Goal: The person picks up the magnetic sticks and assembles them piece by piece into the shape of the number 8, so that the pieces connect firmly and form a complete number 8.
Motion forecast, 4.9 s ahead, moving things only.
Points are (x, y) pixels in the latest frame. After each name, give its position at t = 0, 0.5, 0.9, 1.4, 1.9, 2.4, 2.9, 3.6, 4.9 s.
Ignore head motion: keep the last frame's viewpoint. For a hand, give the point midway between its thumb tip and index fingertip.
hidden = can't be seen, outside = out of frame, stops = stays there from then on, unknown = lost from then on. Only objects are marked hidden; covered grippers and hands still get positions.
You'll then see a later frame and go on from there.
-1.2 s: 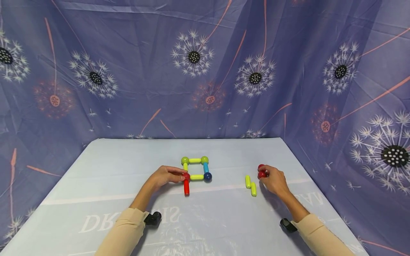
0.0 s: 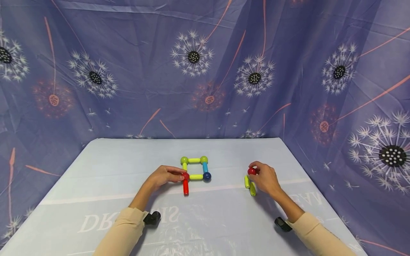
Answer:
red magnetic ball: (252, 171) (236, 175) (223, 180) (211, 186) (203, 192) (194, 196) (188, 199) stops
right hand: (251, 172) (234, 177) (221, 183) (208, 189) (200, 196) (191, 200) (185, 202) stops

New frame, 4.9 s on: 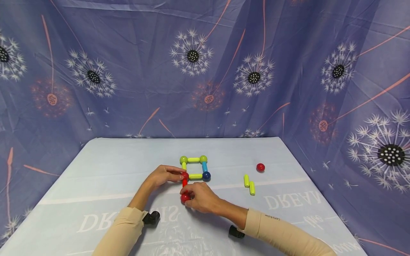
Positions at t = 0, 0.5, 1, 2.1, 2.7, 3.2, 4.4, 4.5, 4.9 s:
lime green magnetic stick: (247, 181) (247, 181) (247, 181) (247, 181) (247, 181) (246, 181) (241, 179) (239, 177) (232, 177)
left hand: (183, 176) (183, 176) (183, 176) (184, 194) (185, 198) stops
right hand: (182, 202) (184, 199) (199, 191) (239, 174) (247, 177) (246, 180) (241, 180) (240, 179) (232, 179)

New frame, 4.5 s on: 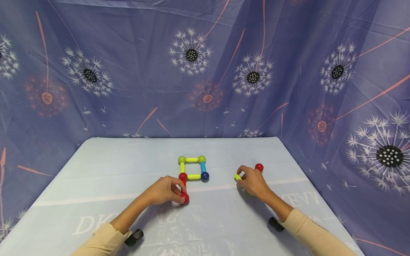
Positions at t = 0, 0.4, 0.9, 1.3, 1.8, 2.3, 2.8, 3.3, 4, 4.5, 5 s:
lime green magnetic stick: (238, 178) (231, 178) (220, 182) (211, 188) (203, 193) (199, 197) stops
right hand: (239, 179) (231, 180) (219, 185) (210, 191) (202, 196) (197, 200) (195, 201) (194, 200) (200, 190) (225, 176) (248, 167)

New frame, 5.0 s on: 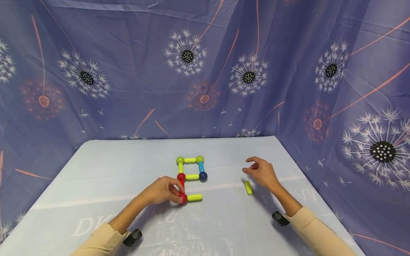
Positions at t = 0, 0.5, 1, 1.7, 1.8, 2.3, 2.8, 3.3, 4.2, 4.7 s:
red magnetic ball: (255, 166) (255, 166) (255, 166) (257, 166) (257, 166) (257, 166) (249, 165) (236, 172) (224, 186) (218, 189)
right hand: (245, 166) (256, 164) (258, 164) (256, 166) (257, 166) (257, 167) (248, 165) (234, 174) (222, 188) (216, 191)

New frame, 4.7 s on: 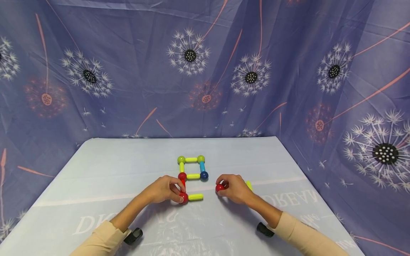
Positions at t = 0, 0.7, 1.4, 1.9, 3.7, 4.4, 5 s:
red magnetic ball: (220, 188) (212, 193) (208, 195) stops
right hand: (217, 191) (210, 197) (205, 199) (205, 199) (242, 179) (246, 186) (247, 188)

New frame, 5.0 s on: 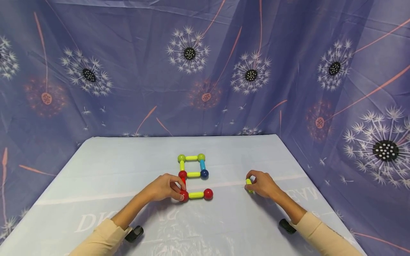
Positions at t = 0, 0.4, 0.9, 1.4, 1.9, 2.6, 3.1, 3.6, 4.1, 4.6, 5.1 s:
lime green magnetic stick: (249, 185) (250, 185) (246, 183) (236, 183) (225, 184) (215, 180) (210, 180) (207, 180) stops
right hand: (247, 186) (247, 186) (243, 184) (234, 182) (223, 184) (213, 180) (208, 179) (205, 180) stops

